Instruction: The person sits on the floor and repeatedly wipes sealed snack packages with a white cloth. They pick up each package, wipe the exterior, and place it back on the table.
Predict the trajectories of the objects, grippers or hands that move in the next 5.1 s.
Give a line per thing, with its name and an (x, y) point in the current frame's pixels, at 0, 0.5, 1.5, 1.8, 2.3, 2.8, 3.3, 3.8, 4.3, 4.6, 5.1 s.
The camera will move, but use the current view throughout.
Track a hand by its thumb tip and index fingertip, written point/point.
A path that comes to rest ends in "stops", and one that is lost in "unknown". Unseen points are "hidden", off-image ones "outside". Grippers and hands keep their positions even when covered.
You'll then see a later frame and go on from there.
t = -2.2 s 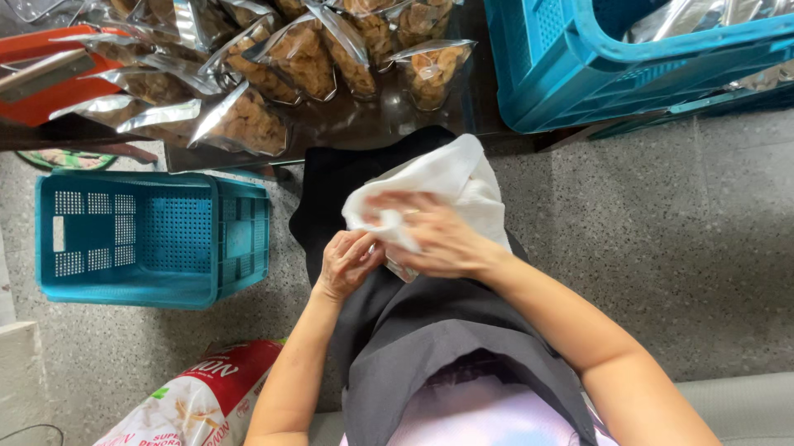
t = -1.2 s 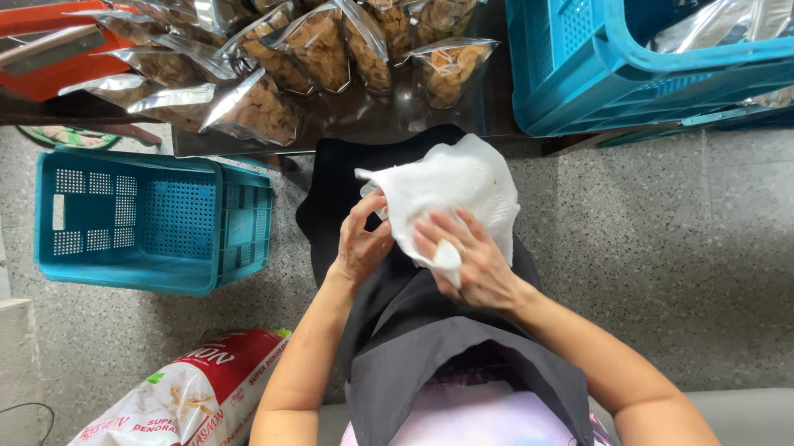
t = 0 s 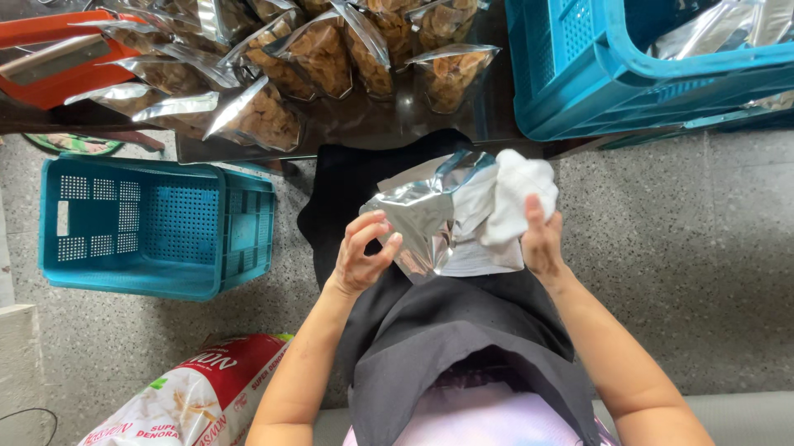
white cloth: (499, 208) (473, 203) (493, 215) (493, 222) (497, 227) (496, 222) (536, 212) (527, 205) (484, 232) (483, 236) (493, 230)
silver and clear snack pouch: (424, 217) (425, 227) (436, 217) (440, 218) (435, 217) (433, 219) (436, 218) stops
left hand: (395, 235)/(399, 238) (393, 243)/(397, 247) (455, 166)/(455, 163) (458, 163)/(461, 160) (454, 159)/(454, 156) (447, 161)/(446, 156) (468, 162)/(449, 151) (470, 164)/(458, 155) (466, 167)/(461, 153) (455, 161)/(457, 156) (460, 160)/(461, 156)
right hand: (512, 206)/(497, 198) (470, 182)/(465, 172) (498, 259)/(483, 246) (478, 193)/(483, 190) (500, 220)/(499, 217) (476, 198)/(471, 190) (598, 171)/(596, 182) (559, 177)/(541, 168) (472, 173)/(485, 165) (466, 171)/(475, 161) (466, 168)/(463, 163)

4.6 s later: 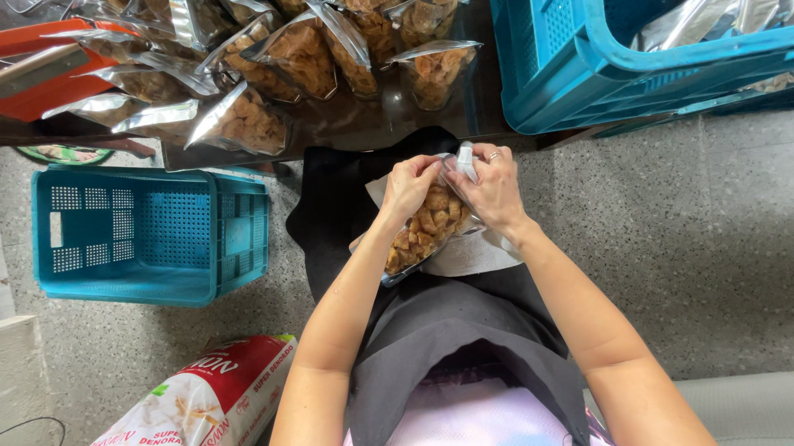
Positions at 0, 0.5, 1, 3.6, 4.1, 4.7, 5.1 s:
white cloth: (471, 238) (481, 232) (483, 228) (492, 192) (443, 214) (539, 204) (524, 190)
silver and clear snack pouch: (426, 223) (428, 225) (420, 218) (279, 95) stops
silver and clear snack pouch: hidden hidden hidden outside (337, 161) (403, 191) (425, 202)
left hand: (440, 164)/(442, 158) (444, 163)/(446, 159) (443, 158)/(443, 160) (464, 61)/outside (295, 190)/(313, 158) (352, 214)/(373, 189) (377, 217)/(383, 203)
right hand: (451, 174)/(460, 164) (450, 171)/(448, 166) (478, 213)/(479, 209) outside (404, 275)/(401, 255) (666, 197)/(613, 154) (513, 226)/(506, 203)

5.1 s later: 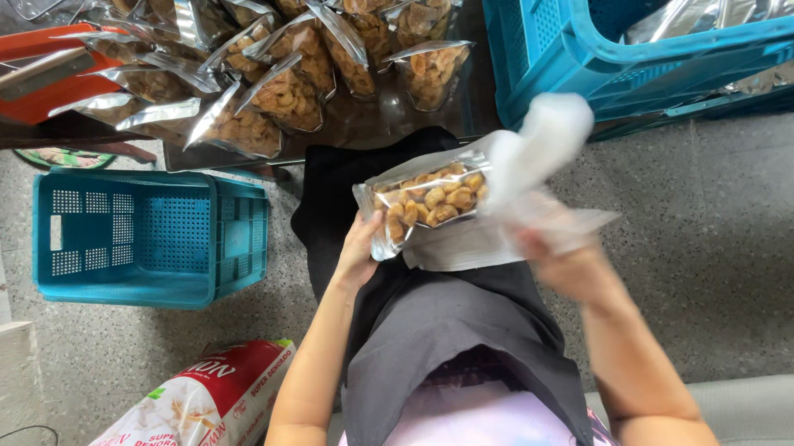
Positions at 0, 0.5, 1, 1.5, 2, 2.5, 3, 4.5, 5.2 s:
white cloth: (521, 186) (469, 199) (451, 187) (481, 214) (456, 192) (483, 201) (446, 204) (509, 192) (476, 214)
silver and clear snack pouch: (426, 201) (420, 210) (371, 203) (423, 194) (389, 252) (412, 214) (378, 180) (432, 227) (421, 220)
left hand: (379, 215)/(385, 201) (379, 217)/(382, 209) (392, 225)/(393, 215) (380, 212)/(383, 207) (375, 241)/(385, 232) (377, 227)/(377, 228) (394, 216)/(393, 219) (455, 190)/(462, 175) (426, 162)/(431, 154)
right hand: (511, 220)/(504, 200) (464, 179)/(471, 167) (422, 243)/(402, 213) (524, 159)/(514, 150) (418, 253)/(399, 215) (499, 170)/(485, 160) (414, 262)/(404, 220) (512, 196)/(498, 181) (455, 184)/(458, 183)

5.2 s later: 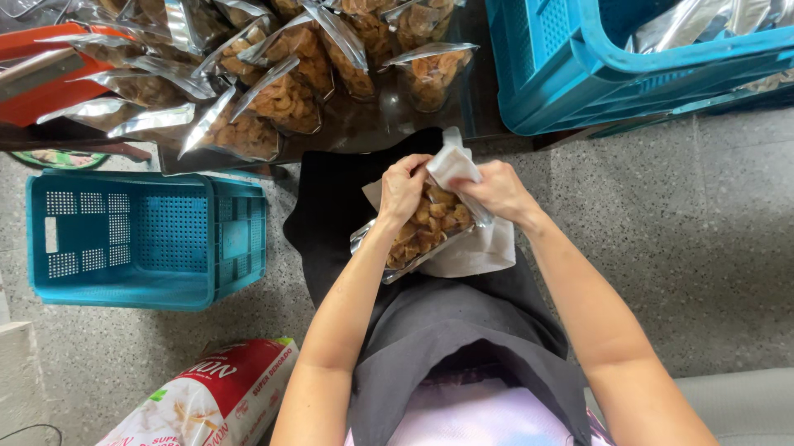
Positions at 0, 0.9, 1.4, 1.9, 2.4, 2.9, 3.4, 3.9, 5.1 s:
white cloth: (478, 217) (496, 218) (507, 206) (504, 209) (493, 212) stops
left hand: (426, 165)/(431, 156) (433, 159)/(431, 153) (461, 162)/(451, 169) (459, 166)/(450, 170) stops
right hand: (455, 187)/(458, 185) (516, 209)/(510, 207) (529, 172)/(513, 163) (504, 190)/(496, 172) (480, 188)/(477, 164) (475, 177)/(464, 157) stops

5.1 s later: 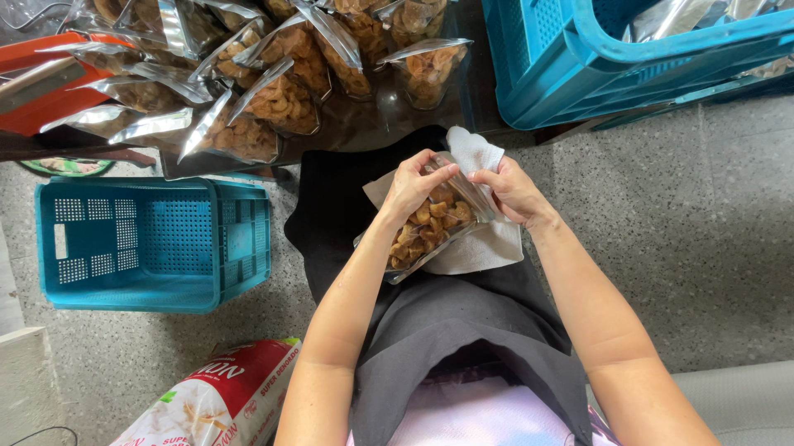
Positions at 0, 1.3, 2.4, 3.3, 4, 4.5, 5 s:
white cloth: (490, 211) (475, 205) (479, 218) (453, 208) (455, 216) stops
silver and clear snack pouch: (429, 219) (423, 226) (429, 225) (346, 172) (327, 89) (318, 88) (318, 88)
silver and clear snack pouch: hidden hidden hidden hidden outside outside (580, 9)
left hand: (456, 168)/(448, 169) (458, 171)/(441, 148) (434, 163)/(436, 161) (302, 171)/(299, 167) (306, 89)/(301, 78) (315, 83)/(294, 62) (449, 55)/outside
right hand: (472, 176)/(461, 157) (466, 200)/(470, 169) (447, 181)/(445, 174) (438, 265)/(444, 241) outside outside unknown

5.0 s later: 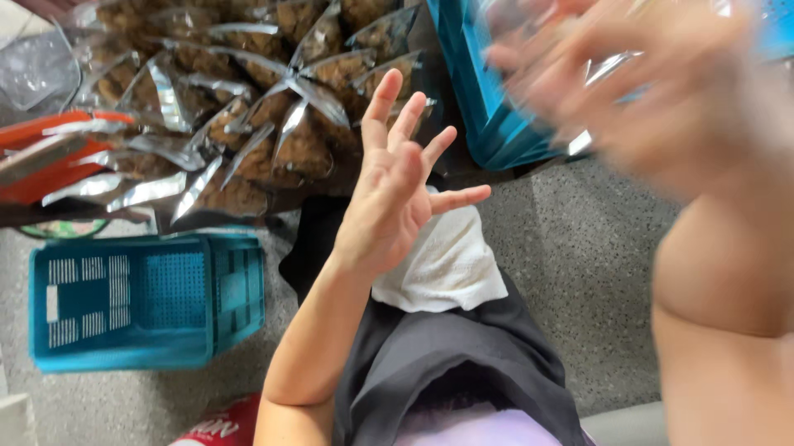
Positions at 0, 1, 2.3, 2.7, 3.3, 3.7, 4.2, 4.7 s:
white cloth: (447, 263) (446, 255) (464, 267) (437, 240) (483, 244) (431, 260) (477, 250) (427, 265)
silver and clear snack pouch: (530, 76) (317, 265) (411, 253) (359, 255) (409, 248) (370, 305) (394, 279) (367, 281)
left hand: (401, 163)/(379, 88) (263, 290)/(275, 266) (358, 267)/(364, 254) (363, 273)/(372, 263) (360, 283)/(362, 275) (364, 308)/(372, 304) (363, 298)/(363, 295) (372, 284)/(370, 282)

